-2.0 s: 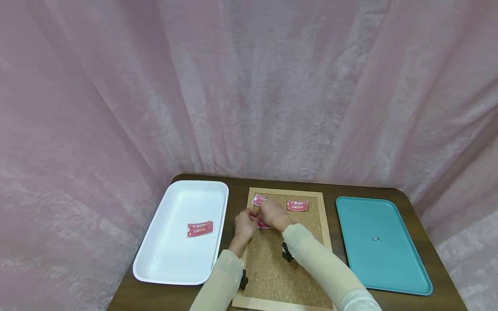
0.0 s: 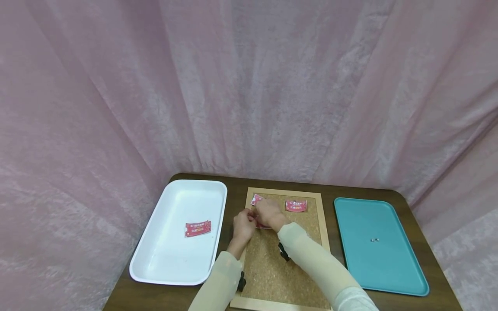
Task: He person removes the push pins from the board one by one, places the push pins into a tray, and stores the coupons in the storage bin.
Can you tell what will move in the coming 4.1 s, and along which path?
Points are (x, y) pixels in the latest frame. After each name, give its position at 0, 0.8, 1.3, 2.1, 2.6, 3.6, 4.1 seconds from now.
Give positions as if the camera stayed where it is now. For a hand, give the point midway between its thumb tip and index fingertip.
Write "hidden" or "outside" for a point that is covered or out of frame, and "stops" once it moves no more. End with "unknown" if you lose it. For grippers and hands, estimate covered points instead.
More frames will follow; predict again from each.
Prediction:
pink coupon: (261, 225) (263, 223) (261, 222) (262, 222) (263, 222) (264, 220) (265, 215)
silver push pin: hidden hidden hidden hidden hidden (267, 213) (279, 210)
right hand: (258, 216) (260, 216) (261, 218) (260, 216) (261, 216) (266, 213) (276, 211)

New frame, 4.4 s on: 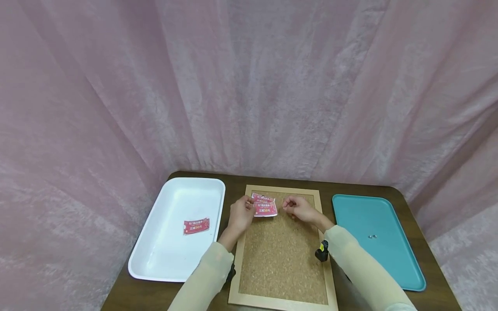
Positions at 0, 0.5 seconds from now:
silver push pin: (283, 207) (296, 204)
right hand: (282, 208) (294, 206)

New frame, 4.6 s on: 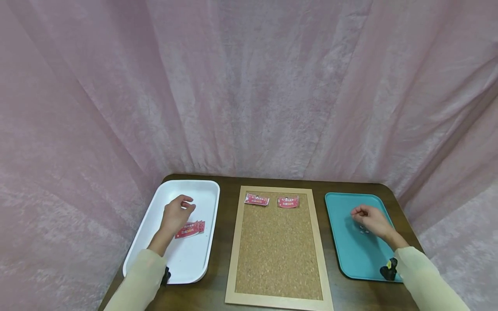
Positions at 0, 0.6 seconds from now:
left hand: (192, 202) (221, 189)
right hand: (348, 214) (329, 206)

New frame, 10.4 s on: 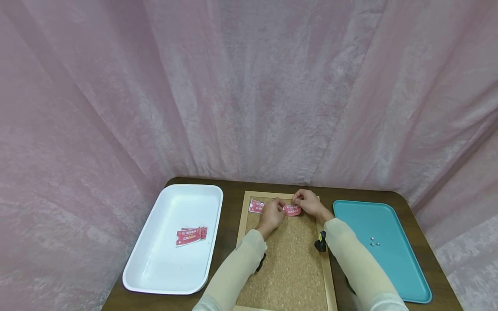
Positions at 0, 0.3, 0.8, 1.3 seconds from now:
silver push pin: (293, 202) (294, 202) (299, 202) (308, 203)
left hand: (282, 208) (282, 207) (278, 204) (270, 203)
right hand: (292, 200) (292, 201) (298, 201) (306, 204)

